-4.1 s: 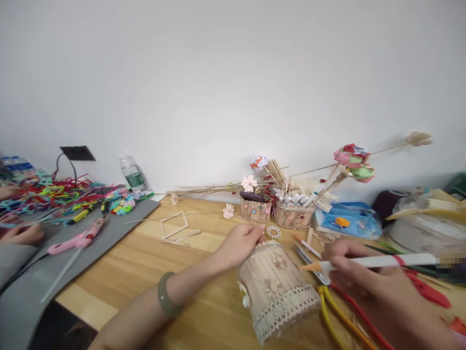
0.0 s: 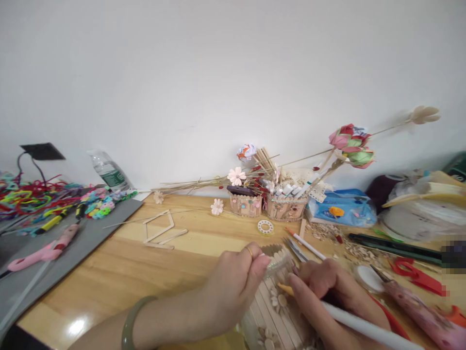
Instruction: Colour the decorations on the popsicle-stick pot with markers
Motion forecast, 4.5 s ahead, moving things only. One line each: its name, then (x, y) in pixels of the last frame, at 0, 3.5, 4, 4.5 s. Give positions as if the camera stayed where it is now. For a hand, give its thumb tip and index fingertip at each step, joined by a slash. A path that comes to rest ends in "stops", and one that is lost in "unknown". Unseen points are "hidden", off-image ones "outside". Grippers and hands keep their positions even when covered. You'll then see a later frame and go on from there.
popsicle-stick pot with lace trim and flowers: (274, 306) (271, 318) (280, 305) (273, 306)
white dual-tip orange and red marker: (348, 320) hidden (435, 259) (350, 261)
left hand: (264, 256)/(256, 276) (273, 277)/(277, 281) (255, 234)/(262, 252) (254, 249)/(261, 264)

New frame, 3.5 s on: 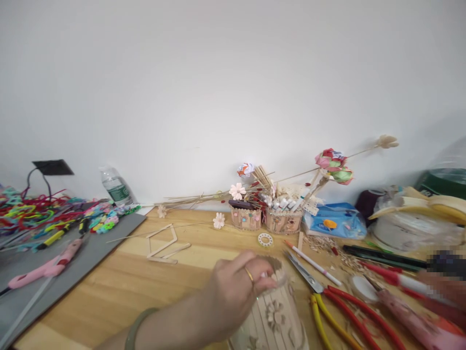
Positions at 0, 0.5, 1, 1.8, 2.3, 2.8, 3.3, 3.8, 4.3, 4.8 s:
white dual-tip orange and red marker: hidden (389, 256) (330, 261) (340, 319) (338, 317) (338, 317) (338, 317) (343, 318) (351, 312) (350, 320)
left hand: (271, 277)/(275, 284) (255, 244)/(262, 261) (255, 256)/(261, 271) (256, 264)/(261, 275) stops

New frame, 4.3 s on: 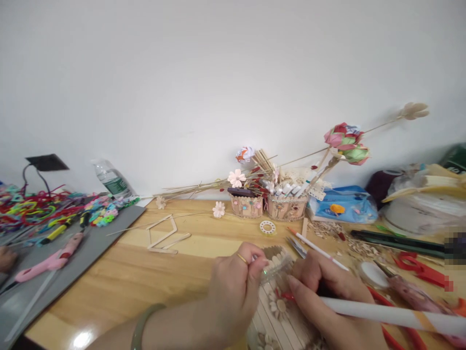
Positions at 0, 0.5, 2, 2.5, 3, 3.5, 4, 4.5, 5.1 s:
white dual-tip orange and red marker: (373, 312) (371, 322) (370, 320) (367, 324) (373, 321) (373, 319) (372, 319) (372, 317) (360, 330)
right hand: (290, 273)/(309, 305) (287, 276)/(312, 311) (289, 274)/(315, 307) (292, 275)/(315, 310) (292, 272)/(316, 308) (293, 277)/(316, 310) (293, 273)/(317, 309) (290, 281)/(315, 305) (291, 282)/(319, 319)

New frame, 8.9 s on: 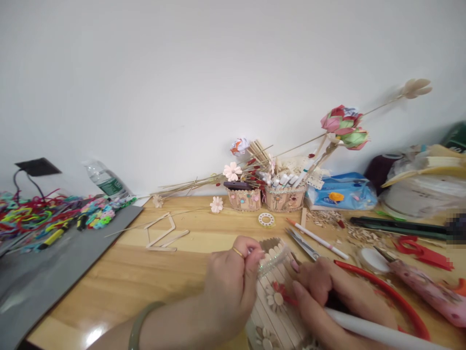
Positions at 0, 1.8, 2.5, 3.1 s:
left hand: (253, 250)/(262, 261) (252, 250)/(261, 260) (249, 244)/(257, 253) (250, 244)/(258, 252)
right hand: (291, 279)/(322, 314) (293, 278)/(322, 316) (284, 277)/(315, 319) (284, 274)/(311, 312)

